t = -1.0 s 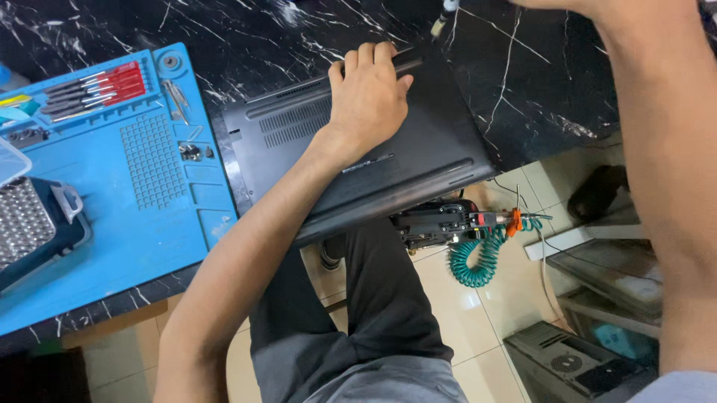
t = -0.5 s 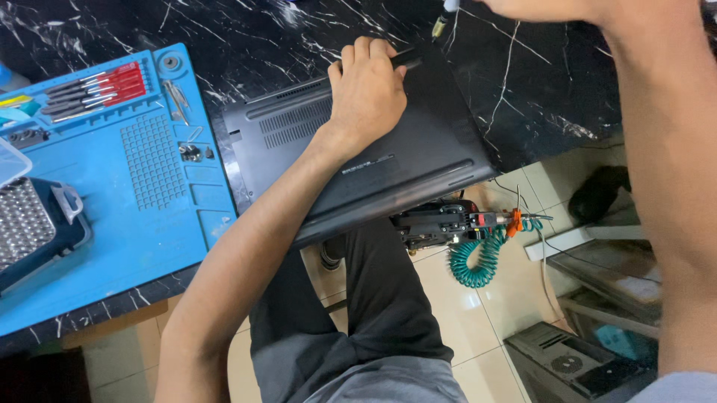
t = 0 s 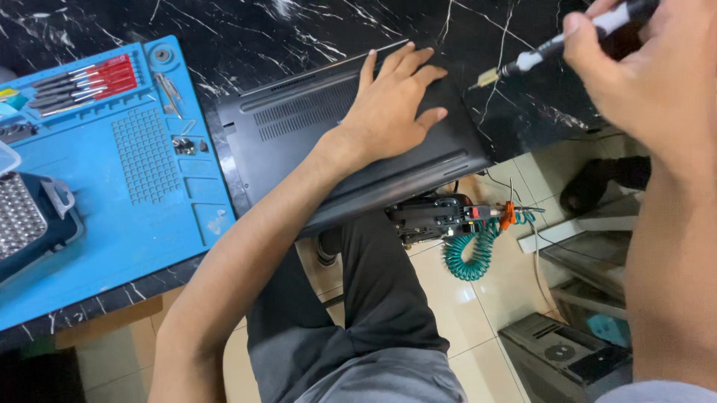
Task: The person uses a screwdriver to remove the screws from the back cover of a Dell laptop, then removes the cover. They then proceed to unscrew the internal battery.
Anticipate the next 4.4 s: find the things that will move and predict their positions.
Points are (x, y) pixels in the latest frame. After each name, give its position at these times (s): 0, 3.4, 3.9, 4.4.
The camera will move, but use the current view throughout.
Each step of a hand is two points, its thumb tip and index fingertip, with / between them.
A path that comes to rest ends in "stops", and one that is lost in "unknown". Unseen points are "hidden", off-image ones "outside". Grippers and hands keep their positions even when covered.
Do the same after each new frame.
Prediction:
black and gray screwdriver with yellow tip collar: (566, 43) hidden hidden (568, 101)
left hand: (439, 114)/(442, 72) (499, 74)/(505, 67) (502, 97)/(515, 84) (488, 129)/(517, 116)

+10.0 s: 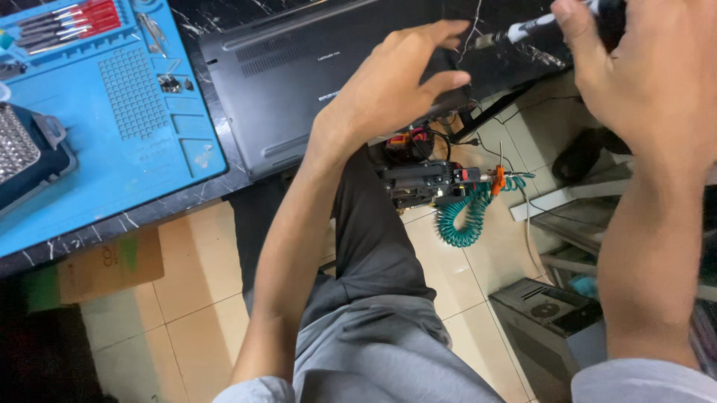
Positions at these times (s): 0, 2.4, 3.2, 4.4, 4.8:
black laptop back cover with gray inner side: (333, 73) (324, 72) (478, 52) (540, 1) (533, 12)
left hand: (462, 76)/(461, 21) (182, 61)/(129, 23) (341, 56)/(326, 47) (508, 47)/(494, 10) (465, 76)/(447, 100)

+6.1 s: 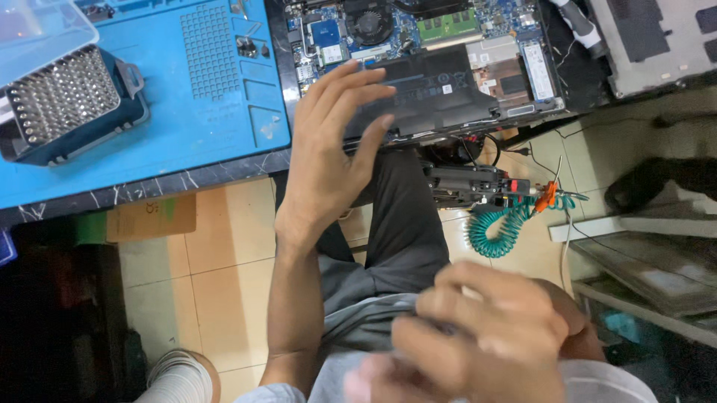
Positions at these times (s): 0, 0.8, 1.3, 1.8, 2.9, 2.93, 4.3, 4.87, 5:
left hand: (389, 116)/(391, 93) (391, 78)/(381, 29) (409, 35)/(405, 31) (406, 37)/(398, 33) (378, 40)/(403, 6) (376, 36)/(399, 5) (352, 80)/(345, 49) (438, 98)/(437, 72) (440, 101)/(438, 76)
right hand: (341, 333)/(420, 351) outside (426, 41)/(420, 24) (410, 40)/(411, 26) (403, 41)/(407, 30) (404, 40)/(408, 30) (495, 33)/(502, 17) (592, 31)/(602, 2) (570, 25)/outside

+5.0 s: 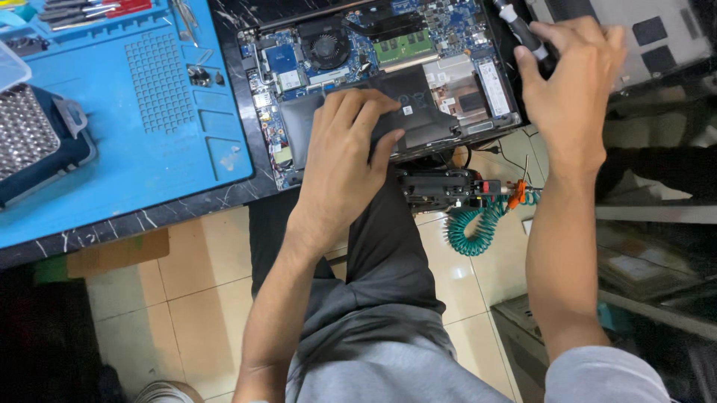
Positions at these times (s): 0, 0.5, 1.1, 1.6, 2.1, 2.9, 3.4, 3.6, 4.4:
black and gray screwdriver with yellow tip collar: (523, 32) (542, 20) (399, 116) (310, 163) (378, 151) (344, 151) (335, 147) (346, 136) (327, 150)
left hand: (399, 131)/(394, 108) (401, 133)/(393, 109) (268, 170)/(269, 129) (305, 190)/(282, 138) (346, 183)/(326, 140) (347, 177)/(335, 137) stops
right hand: (520, 46)/(531, 22) (534, 25)/(543, 11) (425, 103)/(465, 83) (368, 124)/(408, 112) (422, 119)/(462, 111) (375, 132)/(383, 122) (382, 150)/(357, 109) (356, 119)/(355, 88) (383, 158)/(346, 99)

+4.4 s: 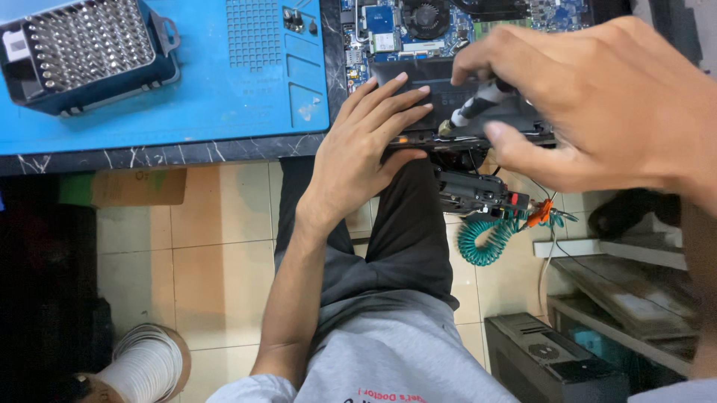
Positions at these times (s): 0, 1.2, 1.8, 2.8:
black and gray screwdriver with yellow tip collar: (484, 100) (490, 106) (494, 99) (494, 111)
right hand: (499, 128)/(474, 62) (460, 139)/(487, 76) (475, 109)/(490, 67) (527, 152)/(481, 78)

